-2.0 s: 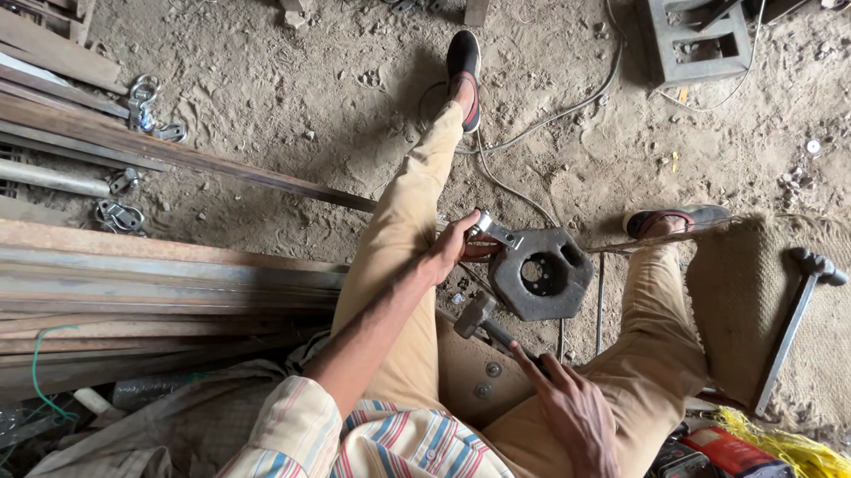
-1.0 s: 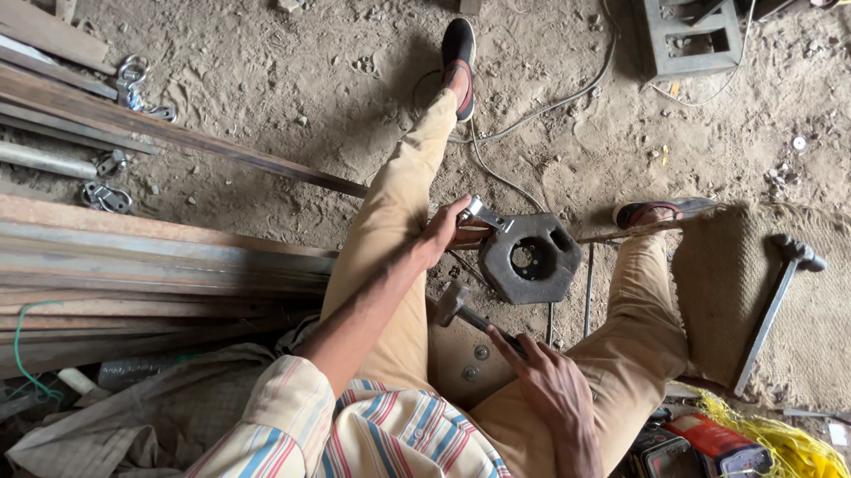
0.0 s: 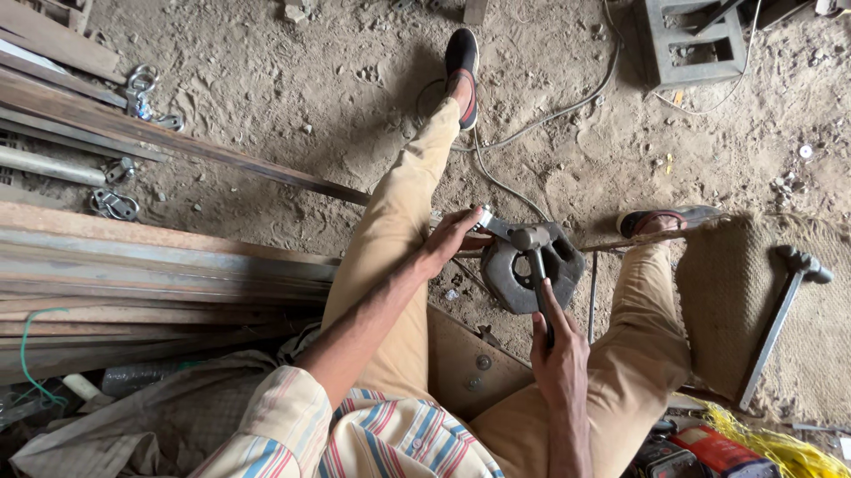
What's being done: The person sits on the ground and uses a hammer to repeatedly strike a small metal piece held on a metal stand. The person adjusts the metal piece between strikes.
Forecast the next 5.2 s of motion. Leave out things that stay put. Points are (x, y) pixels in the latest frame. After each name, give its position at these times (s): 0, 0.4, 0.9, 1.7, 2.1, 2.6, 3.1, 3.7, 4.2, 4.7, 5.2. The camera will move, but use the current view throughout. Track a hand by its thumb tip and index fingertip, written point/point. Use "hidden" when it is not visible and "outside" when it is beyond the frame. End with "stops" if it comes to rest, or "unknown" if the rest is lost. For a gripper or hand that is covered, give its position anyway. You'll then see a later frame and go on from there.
left hand: (477, 211)/(483, 215) (477, 210)/(486, 226) (474, 209)/(485, 222) (474, 209)/(484, 228) (473, 206)/(484, 227) (477, 209)/(484, 223) (477, 210)/(488, 217) (472, 208)/(482, 209) (477, 210)/(480, 229) (480, 213)/(481, 233) (483, 213)/(492, 229)

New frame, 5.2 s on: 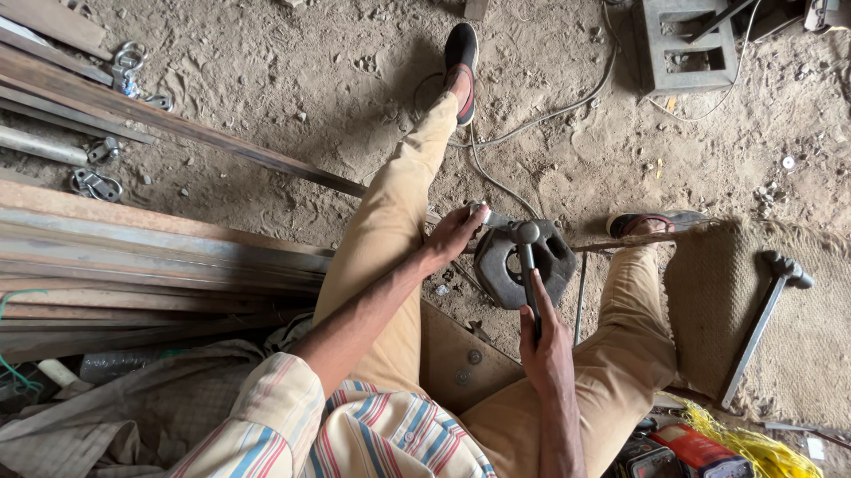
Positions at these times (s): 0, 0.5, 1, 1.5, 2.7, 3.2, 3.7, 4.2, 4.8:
left hand: (483, 208)/(490, 225) (480, 207)/(485, 225) (480, 209)/(475, 224) (480, 206)/(488, 222) (490, 215)/(483, 234) (487, 214)/(471, 233) stops
right hand: (524, 306)/(537, 269) (523, 306)/(538, 270) (524, 307)/(538, 270) (526, 307)/(539, 271) (528, 302)/(543, 266) (533, 302)/(547, 269) (534, 305)/(551, 269) (545, 302)/(564, 274) (518, 303)/(528, 267)

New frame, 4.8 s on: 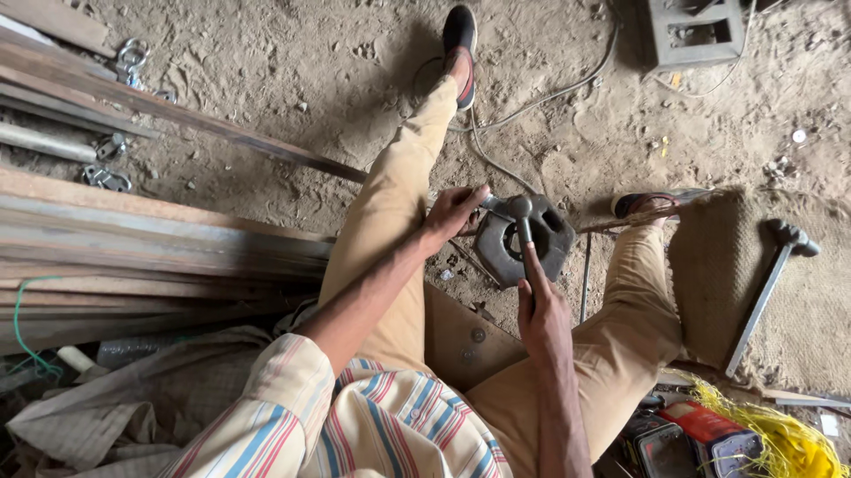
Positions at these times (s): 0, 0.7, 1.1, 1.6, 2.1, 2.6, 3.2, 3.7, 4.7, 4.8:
right hand: (523, 282)/(533, 245) (524, 278)/(539, 240) (526, 280)/(540, 242) (524, 278)/(540, 240) (524, 281)/(542, 242) (524, 280)/(540, 242) (526, 279)/(537, 243) (524, 281)/(536, 246) (531, 280)/(549, 247) (534, 284)/(553, 249)

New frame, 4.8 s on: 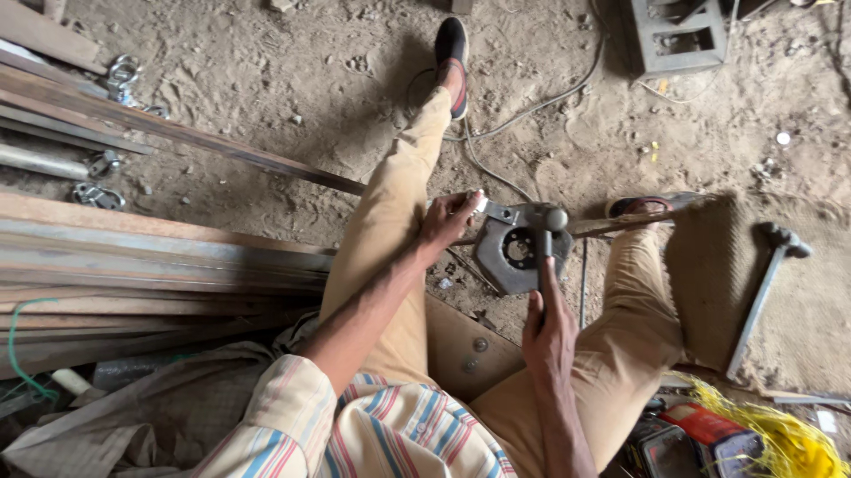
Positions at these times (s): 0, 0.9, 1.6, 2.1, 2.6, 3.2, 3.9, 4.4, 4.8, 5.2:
left hand: (476, 198)/(479, 213) (484, 202)/(485, 214) (480, 202)/(476, 219) (479, 195)/(488, 198) (473, 190)/(462, 220) (483, 200)/(473, 223) (487, 188)/(475, 215) (493, 196)/(480, 219) (490, 199)/(475, 226) (493, 205)/(493, 216)
right hand: (537, 293)/(554, 258) (532, 294)/(544, 259) (526, 292)/(538, 256) (537, 289)/(554, 256) (533, 283)/(547, 250) (526, 283)/(542, 246) (512, 285)/(536, 277) (515, 284)/(540, 276) (515, 288)/(539, 273) (509, 294)/(543, 274)

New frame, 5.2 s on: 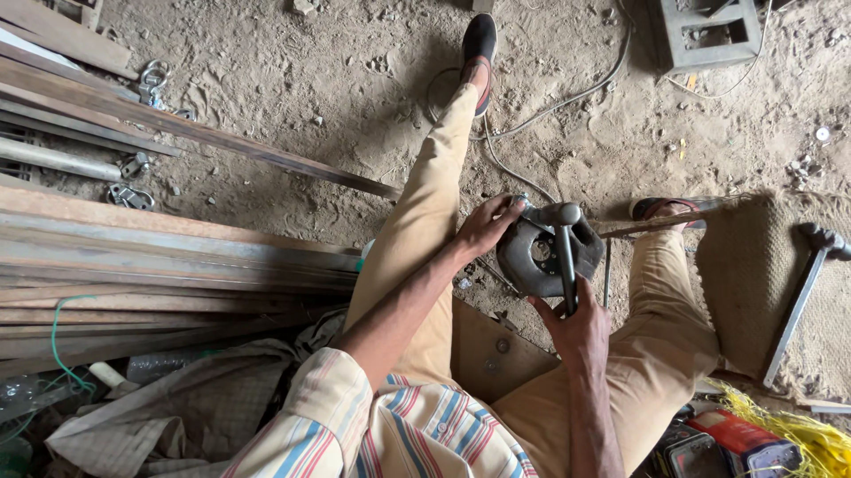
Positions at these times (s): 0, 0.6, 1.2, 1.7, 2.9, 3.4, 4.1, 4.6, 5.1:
left hand: (517, 207)/(517, 218) (516, 213)/(506, 226) (508, 205)/(509, 220) (505, 204)/(501, 217) (508, 209)/(505, 220) (501, 224)/(529, 199) (495, 216)/(487, 209) (518, 235)/(508, 234) (514, 235)/(510, 239)
right hand: (533, 297)/(568, 277) (564, 283)/(572, 269) (565, 284)/(579, 260) (564, 283)/(584, 253) (552, 289)/(570, 254) (561, 294)/(583, 259) (564, 290)/(587, 259) (573, 300)/(590, 265) (573, 297)/(597, 261)

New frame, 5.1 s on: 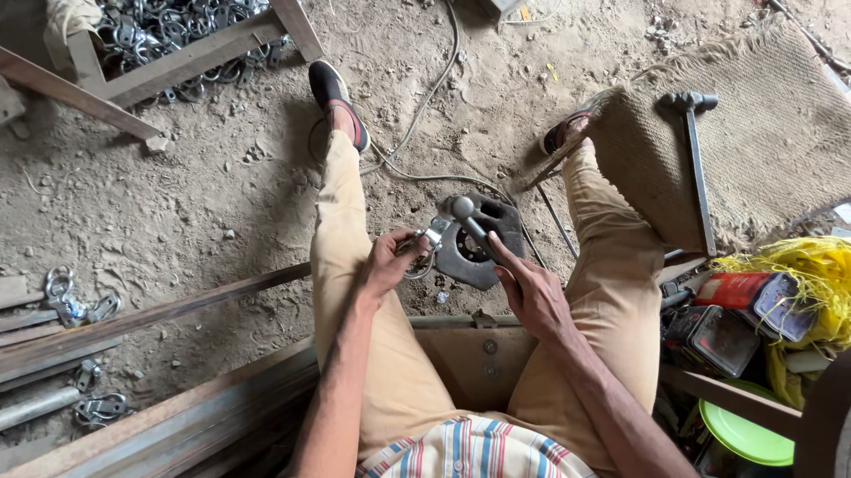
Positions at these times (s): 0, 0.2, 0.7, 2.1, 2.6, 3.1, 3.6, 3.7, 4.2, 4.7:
left hand: (425, 246)/(428, 248) (419, 239)/(422, 244) (408, 227)/(400, 225) (416, 225)/(409, 218) (405, 224)/(419, 243) (393, 225)/(401, 251) (396, 223)/(402, 219) (390, 224)/(405, 228) (383, 215)/(397, 235) (386, 220)/(399, 241)
right hand: (497, 272)/(494, 232) (499, 268)/(495, 229) (492, 261)/(485, 220) (489, 279)/(482, 243) (491, 275)/(485, 240) (487, 278)/(480, 242) (488, 275)/(483, 237) (485, 272)/(478, 235) (485, 272)/(480, 233) (482, 279)/(476, 238)

